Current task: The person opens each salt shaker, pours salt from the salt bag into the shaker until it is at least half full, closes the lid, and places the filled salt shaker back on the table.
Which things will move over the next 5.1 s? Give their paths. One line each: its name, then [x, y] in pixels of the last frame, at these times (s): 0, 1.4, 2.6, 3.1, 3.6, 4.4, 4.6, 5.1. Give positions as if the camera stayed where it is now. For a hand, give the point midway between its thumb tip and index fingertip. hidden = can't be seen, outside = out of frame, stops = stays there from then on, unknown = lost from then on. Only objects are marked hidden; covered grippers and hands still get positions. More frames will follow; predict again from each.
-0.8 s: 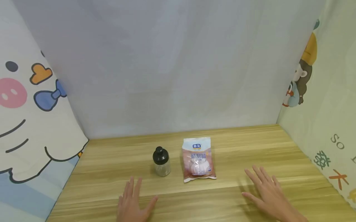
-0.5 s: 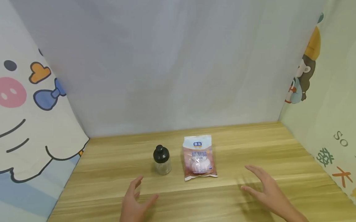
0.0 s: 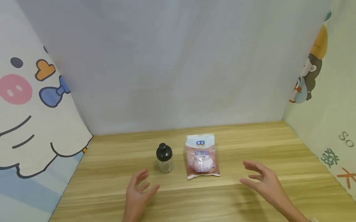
left hand: [152, 173] [160, 156] [164, 154] [164, 156] [163, 156] [166, 157] stops
right hand: [236, 166] [184, 150] [159, 150] stops

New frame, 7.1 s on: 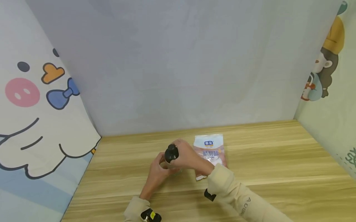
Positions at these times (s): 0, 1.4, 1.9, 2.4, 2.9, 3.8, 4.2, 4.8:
black shaker lid: [172, 152] [172, 150] [184, 151] [199, 154] [214, 156] [233, 158] [240, 159] [247, 163]
right hand: [169, 152] [169, 150] [178, 150] [191, 153] [205, 155] [224, 156] [231, 157] [237, 160]

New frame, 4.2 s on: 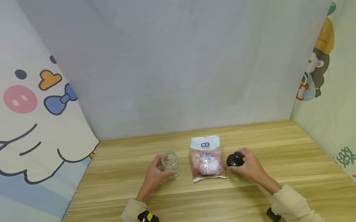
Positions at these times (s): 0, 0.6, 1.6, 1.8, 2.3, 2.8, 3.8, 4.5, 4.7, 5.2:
black shaker lid: [235, 160] [243, 164] stops
left hand: [170, 161] [170, 161] [169, 158] [168, 153] [175, 146] [176, 139] [186, 136] [192, 140] stops
right hand: [227, 158] [233, 161] [236, 158] [236, 157] [235, 154] [231, 154] [218, 165] stops

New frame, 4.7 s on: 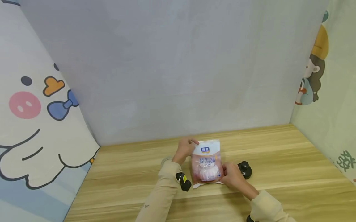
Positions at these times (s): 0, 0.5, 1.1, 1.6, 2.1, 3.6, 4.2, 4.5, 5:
pink and white salt bag: [206, 163] [207, 163] [207, 163] [208, 164] [206, 165] [197, 159] [193, 154] [190, 152] [188, 152]
left hand: [192, 144] [193, 144] [192, 144] [193, 147] [191, 150] [174, 147] [168, 146] [165, 147] [162, 150]
right hand: [218, 173] [217, 173] [216, 170] [217, 171] [218, 170] [218, 158] [213, 149] [211, 146] [208, 143]

